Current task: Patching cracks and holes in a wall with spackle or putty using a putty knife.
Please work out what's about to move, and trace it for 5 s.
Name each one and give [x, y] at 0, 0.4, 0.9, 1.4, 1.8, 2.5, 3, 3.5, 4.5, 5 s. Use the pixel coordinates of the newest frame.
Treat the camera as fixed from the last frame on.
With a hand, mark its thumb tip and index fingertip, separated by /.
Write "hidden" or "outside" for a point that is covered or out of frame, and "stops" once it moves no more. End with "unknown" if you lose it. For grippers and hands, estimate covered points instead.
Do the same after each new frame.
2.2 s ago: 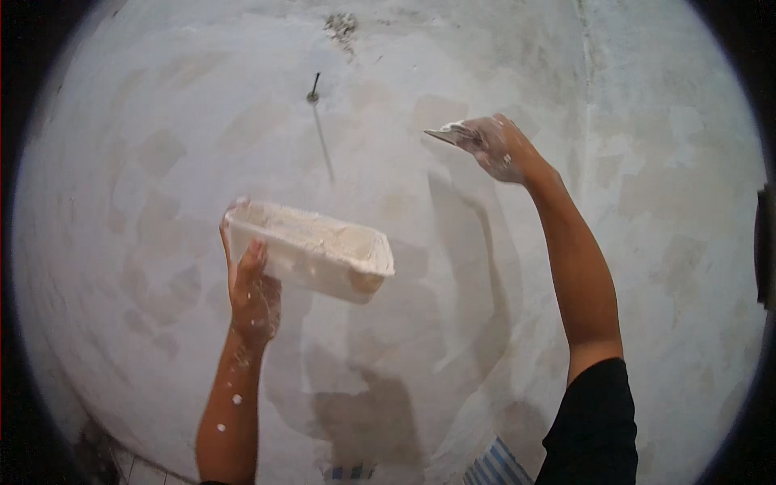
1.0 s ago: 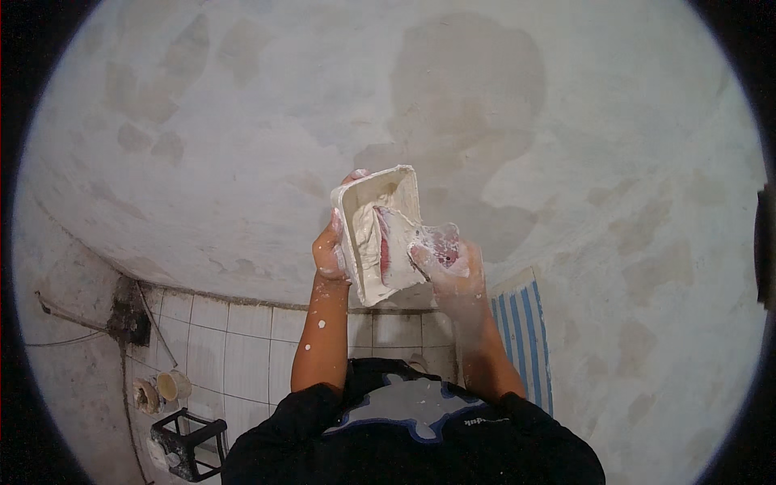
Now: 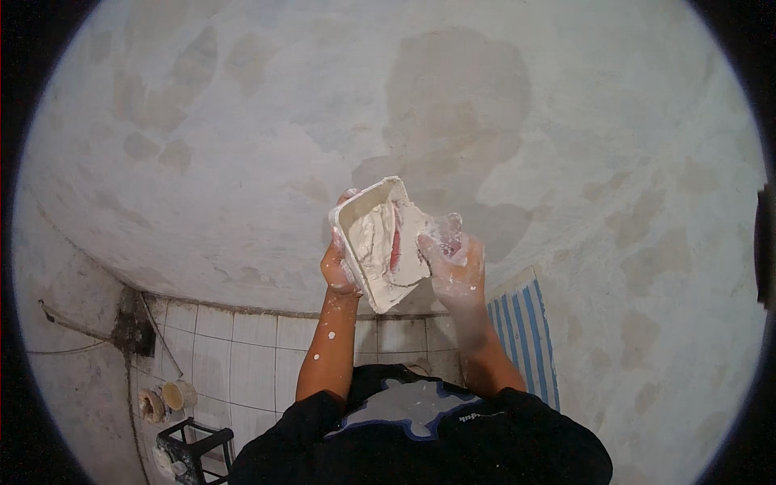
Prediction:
white plastic tub of putty: [376, 244] [379, 242] [379, 243] [379, 246] [374, 244] [290, 253] [286, 249] [282, 251] [292, 257] [303, 262]
putty-covered red putty knife: [418, 239] [405, 232] [400, 230] [389, 235] [446, 211] [416, 231] [407, 221] [402, 230] [478, 226] [415, 242]
left hand: [331, 229]/[358, 203] [337, 228]/[365, 195] [339, 222]/[363, 193] [336, 222]/[360, 201] [325, 228]/[354, 208] [235, 255]/[254, 226] [237, 247]/[257, 222] [235, 247]/[253, 221] [244, 255]/[267, 227] [251, 257]/[276, 231]
right hand: [421, 241]/[429, 238] [408, 231]/[420, 223] [399, 230]/[413, 225] [397, 234]/[401, 221] [462, 219]/[451, 204] [429, 236]/[422, 224] [401, 239]/[405, 224] [400, 245]/[399, 240] [457, 240]/[464, 230] [408, 261]/[416, 248]

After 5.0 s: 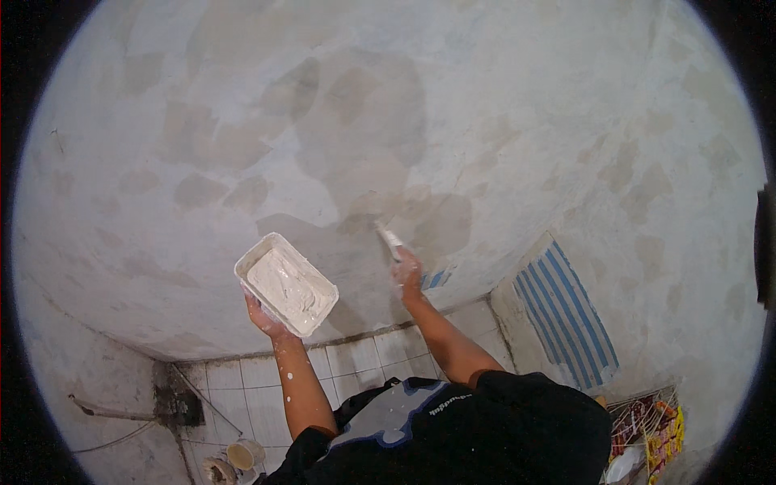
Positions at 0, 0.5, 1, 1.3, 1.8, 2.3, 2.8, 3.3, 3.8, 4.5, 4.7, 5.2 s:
white plastic tub of putty: [286, 285] [279, 297] [283, 293] [277, 301] [277, 303] [277, 298] [276, 299] [285, 291] [280, 289] [282, 298] stops
putty-covered red putty knife: [392, 240] [401, 234] [447, 216] [390, 216] [352, 221] [352, 256] [350, 236] [450, 182] [375, 216] [395, 163] [363, 212] [406, 177]
left hand: [242, 292]/[257, 265] [239, 303]/[252, 275] [244, 299]/[258, 272] [239, 310]/[251, 283] [238, 313]/[248, 285] [239, 310]/[248, 283] [237, 312]/[247, 284] [243, 298]/[257, 271] stops
right hand: [390, 260]/[394, 245] [393, 257]/[401, 245] [434, 228]/[439, 221] [387, 238]/[393, 223] [350, 250]/[345, 228] [354, 274]/[349, 264] [344, 258]/[343, 246] [436, 204]/[441, 189] [374, 237]/[378, 222] [388, 192]/[391, 178] [365, 235]/[360, 217] [399, 210]/[406, 194]

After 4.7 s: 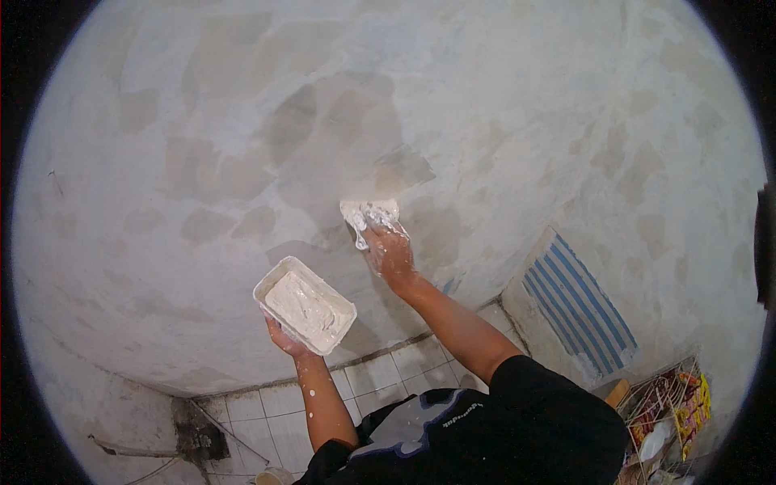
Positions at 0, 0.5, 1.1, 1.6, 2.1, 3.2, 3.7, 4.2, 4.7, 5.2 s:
white plastic tub of putty: [304, 306] [299, 307] [300, 309] [299, 309] [294, 308] [298, 304] [298, 302] [301, 305] [302, 301] [322, 306]
putty-covered red putty knife: [371, 218] [409, 182] [441, 168] [450, 171] [344, 251] [462, 101] [326, 201] [359, 115] [317, 184] [396, 193]
left hand: [264, 311]/[277, 285] [262, 311]/[275, 284] [263, 314]/[277, 286] [261, 314]/[274, 284] [256, 319]/[267, 289] [255, 322]/[264, 288] [254, 319]/[262, 286] [257, 321]/[266, 288] [254, 314]/[266, 281] [291, 314]/[271, 256]
right hand: [375, 240]/[368, 223] [405, 214]/[410, 197] [424, 200]/[429, 188] [436, 200]/[443, 186] [351, 270]/[345, 259] [447, 133]/[445, 114] [341, 219]/[327, 203] [364, 142]/[356, 124] [340, 198]/[325, 185] [401, 203]/[404, 189]

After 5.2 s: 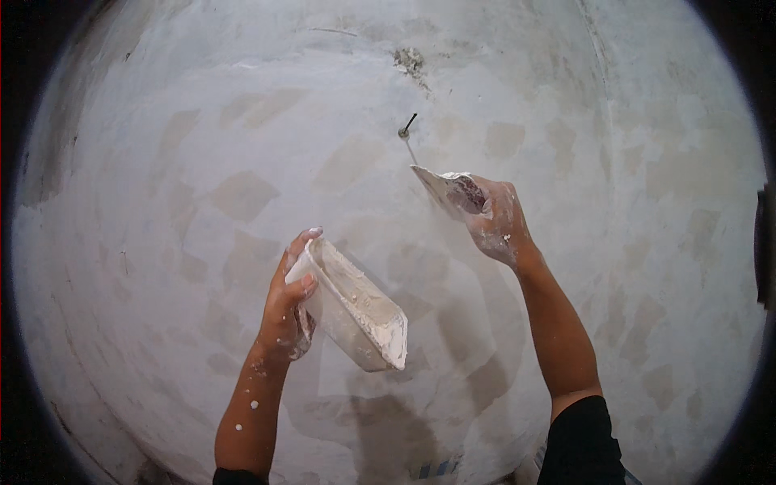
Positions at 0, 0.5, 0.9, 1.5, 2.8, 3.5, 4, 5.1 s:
white plastic tub of putty: [352, 304] [394, 257] [463, 196] [483, 187] [461, 185] [459, 186] [467, 185] [530, 176]
putty-covered red putty knife: [449, 189] [513, 77] [532, 70] [547, 88] [533, 118] [526, 122] [564, 71] [578, 75]
left hand: [313, 279]/[312, 233] [363, 252]/[318, 191] [442, 170]/[390, 126] [476, 172]/[432, 129] [450, 169]/[417, 142] [447, 170]/[407, 141] [449, 166]/[416, 141] [523, 162]/[486, 134]
right hand: [454, 197]/[456, 189] [513, 89]/[513, 80] [536, 78]/[538, 71] [555, 95]/[552, 90] [560, 117]/[540, 111] [551, 133]/[538, 117] [562, 70]/[568, 72] [588, 84]/[583, 73]

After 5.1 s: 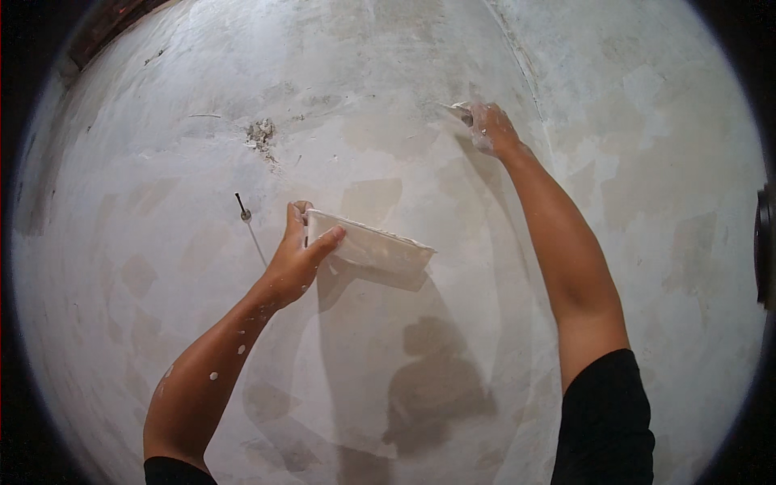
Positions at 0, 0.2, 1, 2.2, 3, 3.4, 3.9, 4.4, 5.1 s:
white plastic tub of putty: [369, 244] [378, 249] [374, 253] [413, 246] [413, 251] [383, 237] [318, 215] [410, 244] [432, 244]
putty-covered red putty knife: [463, 115] [426, 126] [450, 119] [501, 159] [518, 134] [448, 113] [392, 192] [503, 155] [498, 152]
left hand: [340, 229]/[321, 207] [347, 234]/[330, 211] [341, 236]/[326, 217] [384, 228]/[363, 210] [392, 237]/[359, 212] [351, 222]/[335, 204] [271, 206]/[274, 200] [374, 223]/[360, 213] [399, 231]/[376, 220]
right hand: [476, 123]/[470, 112] [438, 139]/[430, 130] [447, 118]/[458, 116] [513, 174]/[501, 162] [513, 120]/[520, 128] [435, 114]/[444, 122] [406, 204]/[395, 200] [512, 160]/[511, 148] [512, 162]/[510, 151]

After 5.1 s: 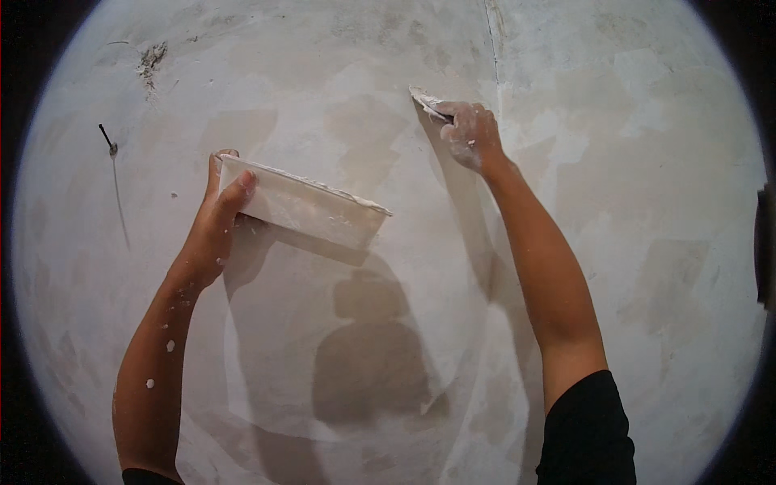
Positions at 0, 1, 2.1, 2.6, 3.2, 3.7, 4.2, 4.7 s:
white plastic tub of putty: [303, 202] [311, 221] [324, 195] [324, 192] [334, 195] [244, 177] [126, 149] [189, 180]
putty-covered red putty knife: [430, 105] [478, 82] [455, 84] [501, 101] [478, 68] [394, 36] [248, 40] [453, 67]
left hand: [250, 176]/[242, 164] [268, 189]/[256, 167] [276, 167]/[268, 150] [279, 156]/[272, 149] [292, 163]/[282, 154] [187, 149]/[200, 136] [74, 135]/[110, 137] [133, 149]/[154, 142]
right hand: [446, 119]/[446, 107] [475, 69]/[476, 76] [461, 99]/[461, 90] [498, 89]/[508, 89] [473, 59]/[484, 64] [388, 30]/[401, 40] [247, 34]/[270, 42] [438, 54]/[450, 62]

